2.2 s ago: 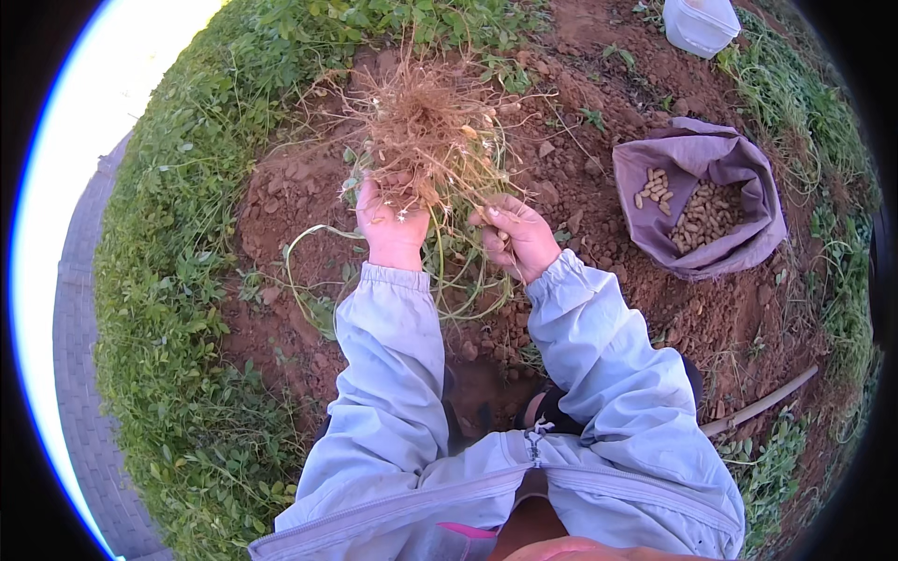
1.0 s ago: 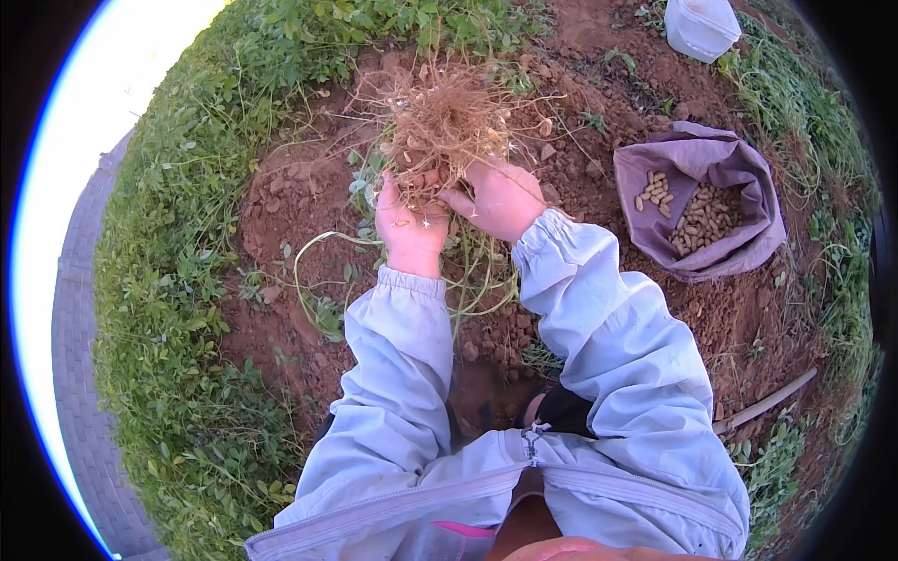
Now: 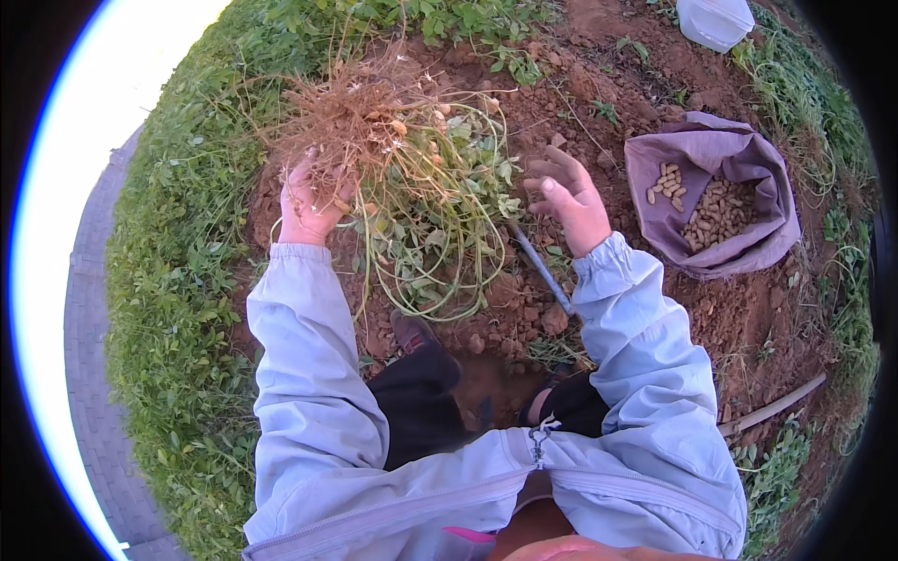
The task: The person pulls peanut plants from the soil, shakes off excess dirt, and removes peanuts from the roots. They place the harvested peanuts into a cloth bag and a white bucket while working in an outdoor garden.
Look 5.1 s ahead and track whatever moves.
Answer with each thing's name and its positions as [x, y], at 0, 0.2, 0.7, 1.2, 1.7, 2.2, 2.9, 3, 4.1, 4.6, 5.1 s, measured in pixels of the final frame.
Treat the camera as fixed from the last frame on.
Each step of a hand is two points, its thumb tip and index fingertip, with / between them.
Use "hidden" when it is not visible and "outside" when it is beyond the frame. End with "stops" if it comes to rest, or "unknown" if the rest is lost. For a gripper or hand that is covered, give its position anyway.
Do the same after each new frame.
uprooted peanut plant: [393, 165] [392, 171] [359, 193] [332, 214] [316, 224] [334, 208] [332, 205] [333, 204] [354, 192] [362, 188] [360, 187]
handful of peanuts: hidden hidden hidden hidden hidden hidden hidden hidden [420, 200] [412, 246] [434, 268]
left hand: [308, 155]/[323, 147] [325, 175]/[335, 171] [361, 224]/[346, 225] [284, 224]/[281, 234] [319, 254]/[300, 250] [310, 238]/[273, 241] [316, 238]/[290, 221] [318, 239]/[290, 221] [323, 230]/[300, 215] [327, 226]/[307, 206] [328, 229]/[305, 208]
right hand: [545, 180]/[548, 151] [420, 200]/[432, 129] [386, 270]/[377, 211] [376, 269]/[370, 253] [347, 203]/[347, 177] [385, 234]/[381, 231] [383, 194]/[380, 175] [378, 196]/[378, 179] [421, 185]/[412, 207] [407, 241]/[391, 238] [434, 246]/[397, 242]

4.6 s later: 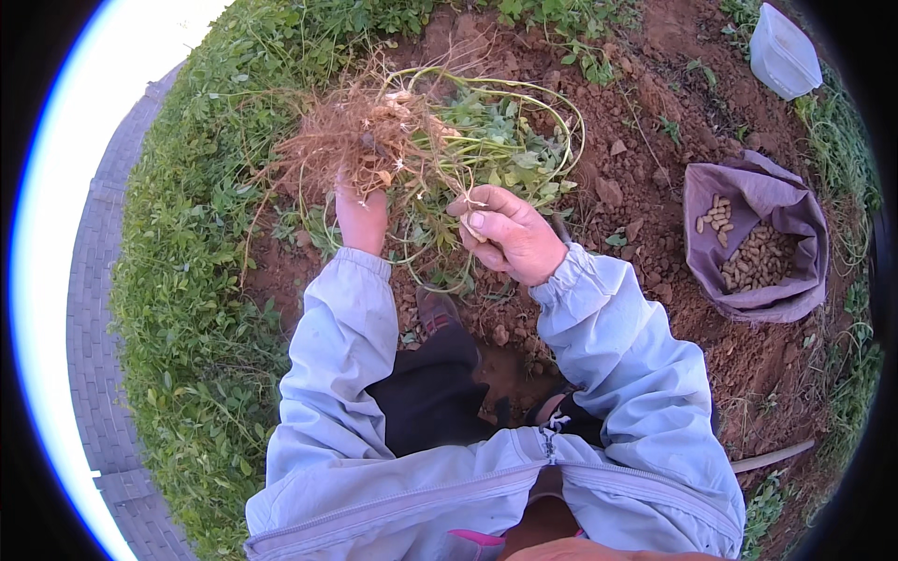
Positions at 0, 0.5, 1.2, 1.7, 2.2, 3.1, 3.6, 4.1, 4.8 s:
uprooted peanut plant: [418, 154] [416, 152] [418, 157] [417, 156] [420, 150] [427, 150] [320, 122] [445, 177] [454, 190]
handful of peanuts: [474, 227] [499, 257] [491, 262] [505, 244] [501, 284] [533, 260] hidden hidden hidden
left hand: [374, 187]/[355, 162] [374, 190]/[352, 164] [379, 193]/[356, 167] [378, 193]/[357, 167] [384, 182]/[355, 158] [390, 176]/[368, 157] [191, 97]/[183, 69] [373, 87]/[381, 65] [471, 210]/[474, 188]
right hand: [471, 221]/[452, 214] [504, 233]/[463, 221] [488, 242]/[460, 219] [481, 263]/[489, 229] [471, 303]/[486, 263] [516, 267]/[515, 250] [762, 238]/[746, 226] [551, 186]/[553, 150] [549, 206]/[540, 167]

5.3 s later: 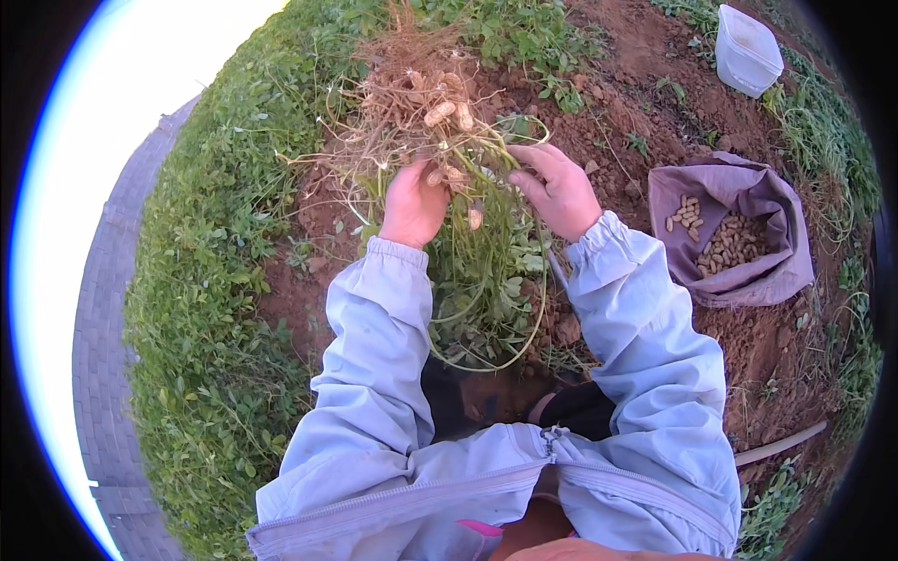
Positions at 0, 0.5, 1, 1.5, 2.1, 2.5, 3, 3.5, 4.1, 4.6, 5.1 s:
handful of peanuts: hidden hidden hidden [493, 225] [463, 284] [480, 207] [487, 291] [481, 261] [472, 220] [508, 156] [498, 223]
left hand: [419, 155]/[441, 139] [427, 168]/[441, 152] [431, 160]/[431, 146] [432, 159]/[434, 149] [436, 162]/[428, 149] [464, 171]/[453, 156] [447, 178]/[450, 165] [456, 172]/[458, 165] [430, 153]/[447, 143] [444, 162]/[461, 157] [435, 156]/[460, 149]
right hand: [518, 177]/[516, 145] [479, 214]/[491, 199] [468, 260]/[477, 246] [471, 231]/[474, 213] [451, 291]/[457, 276] [460, 212]/[469, 204] [474, 305]/[479, 285] [492, 180]/[499, 175] [463, 249]/[471, 227] [485, 170]/[504, 163] [485, 252]/[497, 238]

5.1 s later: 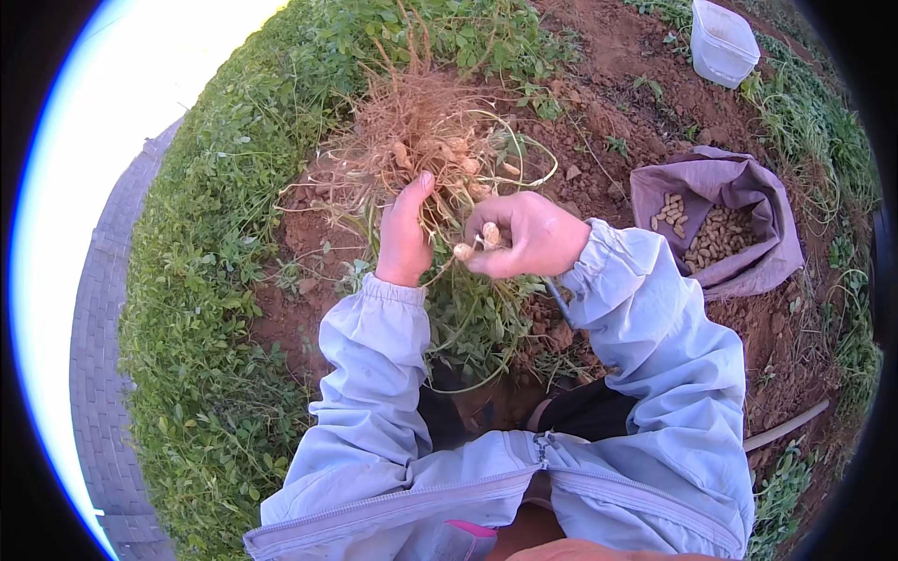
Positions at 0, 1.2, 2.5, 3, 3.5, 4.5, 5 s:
uprooted peanut plant: [438, 203] [414, 220] [440, 216] [442, 212] [430, 209] [456, 189] [456, 189]
handful of peanuts: [483, 238] hidden hidden [559, 249] [552, 241] [486, 264] [503, 284]
left hand: [417, 174]/[442, 165] [370, 194]/[407, 178] [412, 195]/[438, 184] [397, 188]/[421, 179] [379, 179]/[400, 167] [480, 237]/[472, 240] [491, 258]/[500, 246]
right hand: [472, 268]/[483, 253] [425, 230]/[458, 205] [476, 237]/[470, 229] [578, 237]/[535, 207] [561, 214]/[525, 197] [478, 256]/[469, 261] [504, 272]/[491, 274]

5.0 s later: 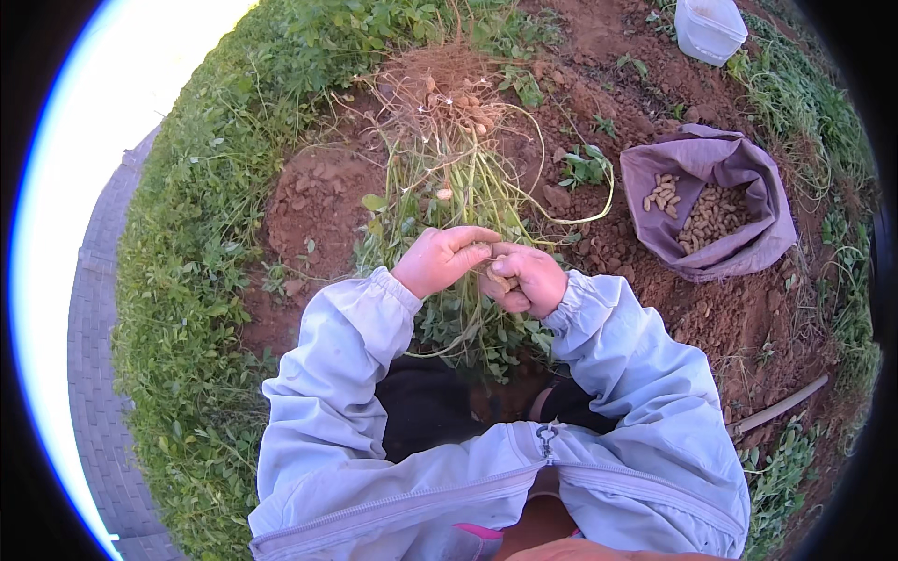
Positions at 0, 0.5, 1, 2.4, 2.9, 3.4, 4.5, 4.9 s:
uprooted peanut plant: [446, 182] [446, 182] [460, 189] [448, 191] [429, 193] [422, 230] [409, 252] [432, 241]
handful of peanuts: [498, 278] [559, 240] hidden [542, 273] [685, 196] hidden hidden hidden
left hand: [484, 251]/[492, 238] [459, 222]/[460, 209] [484, 220]/[476, 210] [421, 156]/[423, 157] [387, 180]/[407, 168] [415, 226]/[433, 220] [426, 227]/[440, 222] [439, 224]/[452, 210]
right hand: [498, 266]/[484, 268] [551, 238]/[539, 239] [482, 193]/[480, 181] [529, 244]/[503, 227] [693, 201]/[667, 191] [454, 209]/[464, 186] [439, 180]/[447, 155] [446, 185]/[460, 149]

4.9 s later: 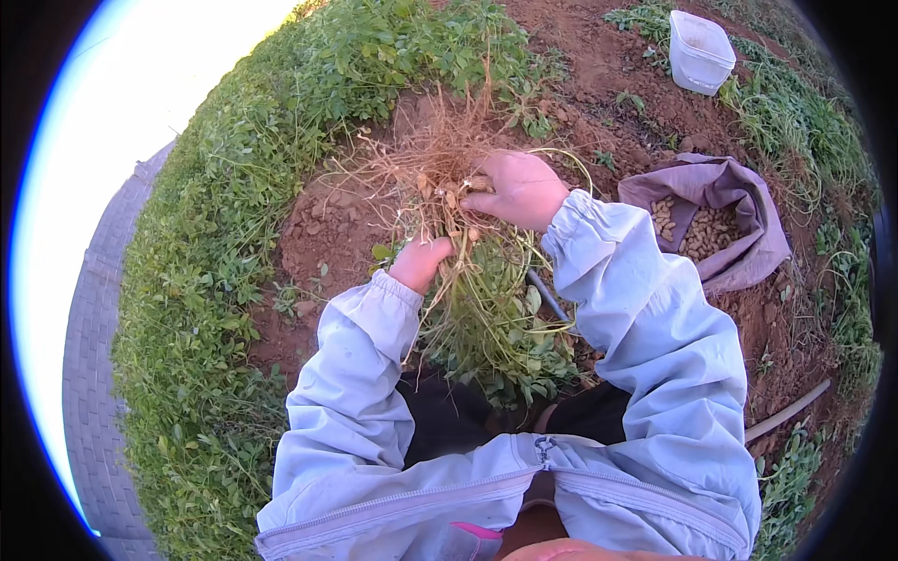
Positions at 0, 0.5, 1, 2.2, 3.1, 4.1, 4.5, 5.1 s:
uprooted peanut plant: [463, 236] [469, 245] [451, 241] [437, 239] [449, 234] [436, 228] [429, 234] [440, 234]
handful of peanuts: [478, 184] [505, 205] [529, 232] hidden hidden hidden hidden hidden
left hand: [457, 239]/[468, 228] [461, 263]/[465, 249] [438, 233]/[447, 248] [421, 233]/[431, 251] [451, 238]/[457, 249] [419, 221]/[428, 251] [407, 233]/[416, 262] [426, 230]/[430, 261]
right hand: [466, 202]/[477, 173] [490, 231]/[481, 211] [512, 214]/[502, 213] [539, 248]/[525, 248] [477, 201]/[468, 205] [467, 213]/[469, 208] [458, 176]/[464, 190] [457, 220]/[449, 204]

